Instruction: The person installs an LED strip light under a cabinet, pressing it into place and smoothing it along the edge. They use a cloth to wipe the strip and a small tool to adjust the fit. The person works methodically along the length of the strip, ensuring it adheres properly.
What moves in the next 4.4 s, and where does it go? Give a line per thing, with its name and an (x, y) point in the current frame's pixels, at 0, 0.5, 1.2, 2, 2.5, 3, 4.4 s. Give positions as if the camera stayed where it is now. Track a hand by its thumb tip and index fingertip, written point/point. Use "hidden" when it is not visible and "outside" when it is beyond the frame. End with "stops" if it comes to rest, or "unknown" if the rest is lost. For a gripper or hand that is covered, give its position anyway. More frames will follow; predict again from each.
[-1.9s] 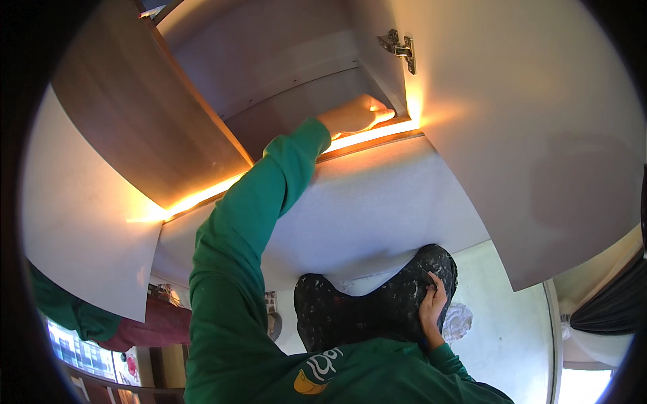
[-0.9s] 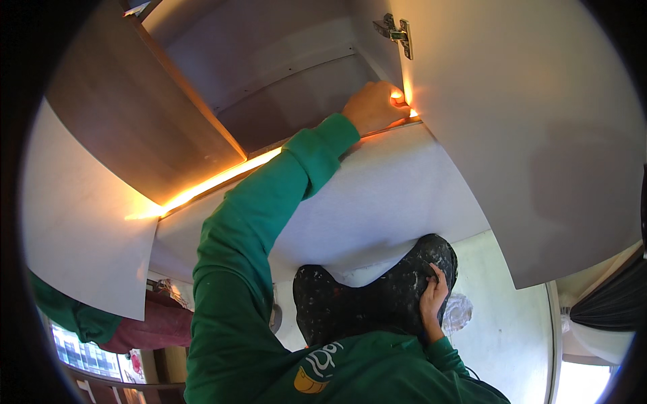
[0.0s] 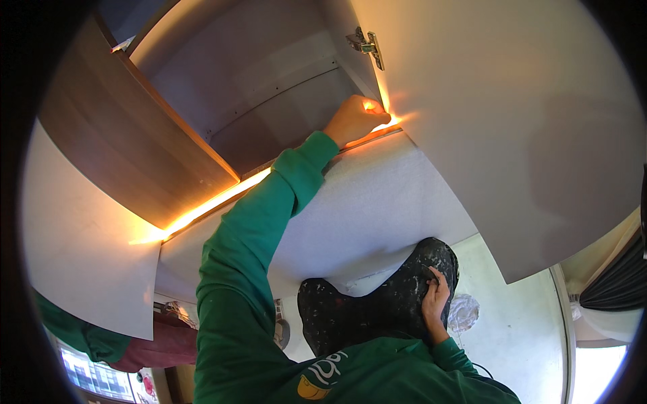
left hand: (388, 120)/(381, 123) (388, 119)/(380, 123) (380, 122)/(381, 112) (414, 152)/(384, 115) (343, 170)/(312, 135) (360, 116)/(352, 120) (385, 198)/(373, 174)
right hand: (435, 282)/(432, 269) (436, 281)/(432, 268) (435, 280)/(432, 268) (438, 278)/(433, 267) (436, 280)/(432, 268) (438, 280)/(434, 267) (450, 273)/(449, 263)

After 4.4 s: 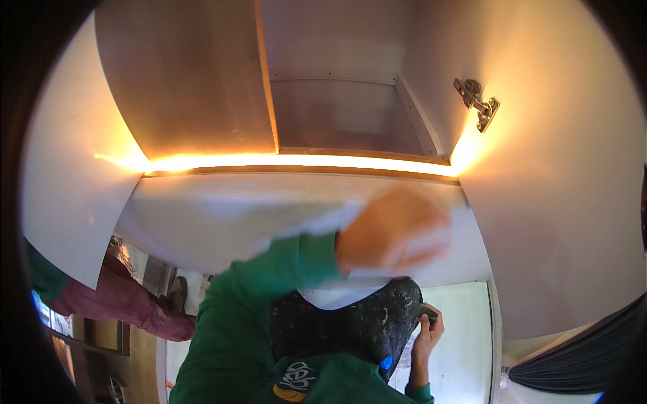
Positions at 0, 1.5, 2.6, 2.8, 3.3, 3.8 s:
thin gray scraper card: (428, 314) (283, 308) stops
left hand: (436, 241)/(436, 217) (273, 306)/(275, 304) stops
right hand: (422, 315)/(423, 307) (344, 185)/(380, 143) (291, 173)/(309, 132) (286, 170)/(315, 126) (282, 198)/(300, 154) (308, 168)/(343, 140)

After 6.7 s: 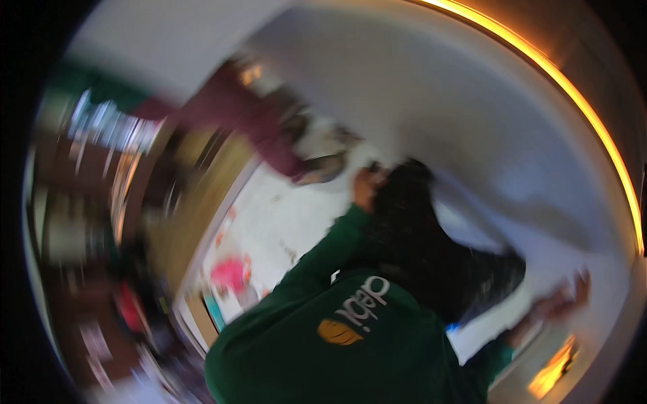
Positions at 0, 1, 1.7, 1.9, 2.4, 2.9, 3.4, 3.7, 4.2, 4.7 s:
white cloth: (462, 326) (462, 326) (470, 320) (503, 328) (561, 351) (623, 256) (628, 245) (626, 251) (623, 246) (622, 257)
thin gray scraper card: (375, 170) (349, 184) (405, 205) (452, 230) (539, 298) outside outside outside outside outside
left hand: (372, 172)/(378, 169) (359, 183)/(356, 174) (419, 212)/(420, 197) (464, 242)/(472, 225) (531, 334)/(561, 302) unknown
right hand: (568, 284)/(581, 276) (450, 318)/(451, 330) (457, 319)/(454, 323) (492, 328)/(492, 334) (572, 300)/(582, 297) (641, 197)/(644, 186) (635, 199)/(630, 189) (637, 209)/(635, 201) (635, 209)/(634, 197) (640, 213)/(638, 202)

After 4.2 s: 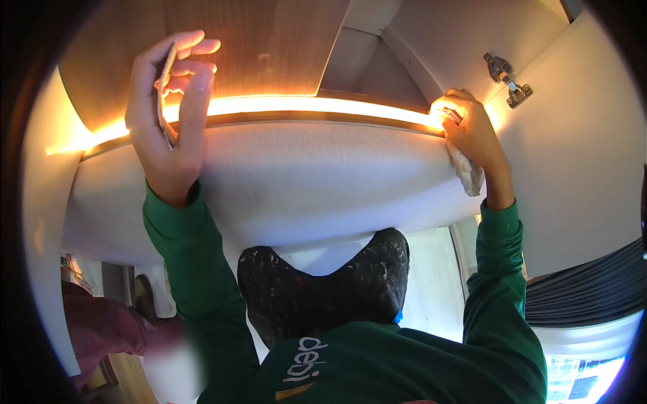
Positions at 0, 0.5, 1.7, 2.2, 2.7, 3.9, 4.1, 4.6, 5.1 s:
white cloth: (464, 165) (468, 168) (453, 165) (457, 166) (454, 169) (450, 165) (449, 164) (384, 141) (373, 154)
thin gray scraper card: (165, 96) (157, 102) (149, 97) (142, 102) (140, 100) (148, 98) (148, 97) (162, 90) (154, 87)
left hand: (201, 76)/(198, 39) (188, 77)/(188, 40) (173, 76)/(179, 41) (165, 76)/(174, 41) (163, 76)/(174, 42) (169, 78)/(176, 46) (177, 72)/(182, 43) (190, 69)/(189, 45) (182, 65)/(183, 45)
right hand: (452, 124)/(444, 118) (458, 121)/(450, 114) (439, 119)/(430, 113) (443, 114)/(437, 108) (432, 115)/(424, 110) (425, 113)/(413, 104) (424, 111)/(413, 105) (328, 91)/(324, 82) (351, 94)/(347, 86)

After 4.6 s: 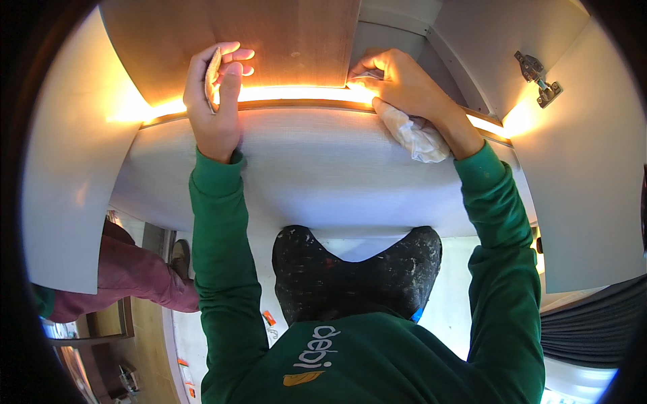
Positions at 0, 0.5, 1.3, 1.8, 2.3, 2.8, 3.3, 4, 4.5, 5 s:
white cloth: (412, 133) (407, 146) (424, 268) (455, 208) (391, 52) (401, 69) (425, 105) (425, 112) stops
thin gray scraper card: (212, 79) (206, 76) (406, 234) (450, 216) (409, 254) (398, 257) (395, 259) stops
left hand: (234, 63)/(234, 45) (228, 61)/(229, 44) (386, 182)/(418, 223) (469, 216)/(463, 192) (437, 72)/(453, 76) (446, 98)/(445, 92) (469, 95)/(470, 95) (469, 109)/(472, 113) (466, 107)/(466, 110) (470, 110)/(465, 113)
right hand: (358, 84)/(357, 76) (384, 88)/(382, 81) (431, 184)/(430, 169) (448, 217)/(458, 194) (414, 253)/(411, 245) (405, 258)/(405, 250) (403, 259)/(403, 251) (400, 261)/(400, 254) stops

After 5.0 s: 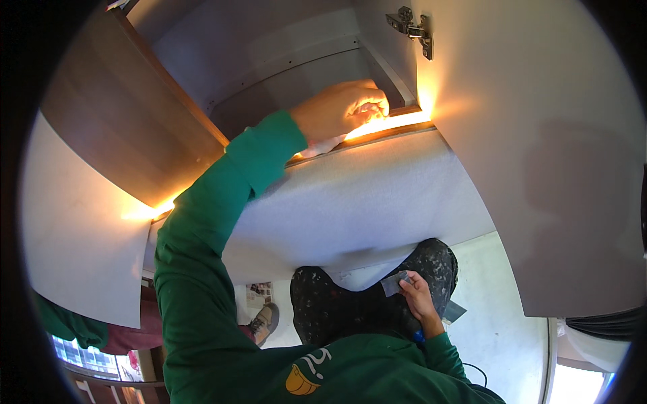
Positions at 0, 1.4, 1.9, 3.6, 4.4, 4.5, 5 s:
white cloth: (323, 144) (344, 141) (346, 140) (323, 150) (342, 142) (353, 138) (355, 135)
left hand: (379, 112)/(378, 118) (395, 111)/(395, 113) (395, 108)/(396, 110) (372, 115)/(380, 116) (393, 110)/(393, 109) (398, 109)/(399, 108) (399, 104)/(402, 103)

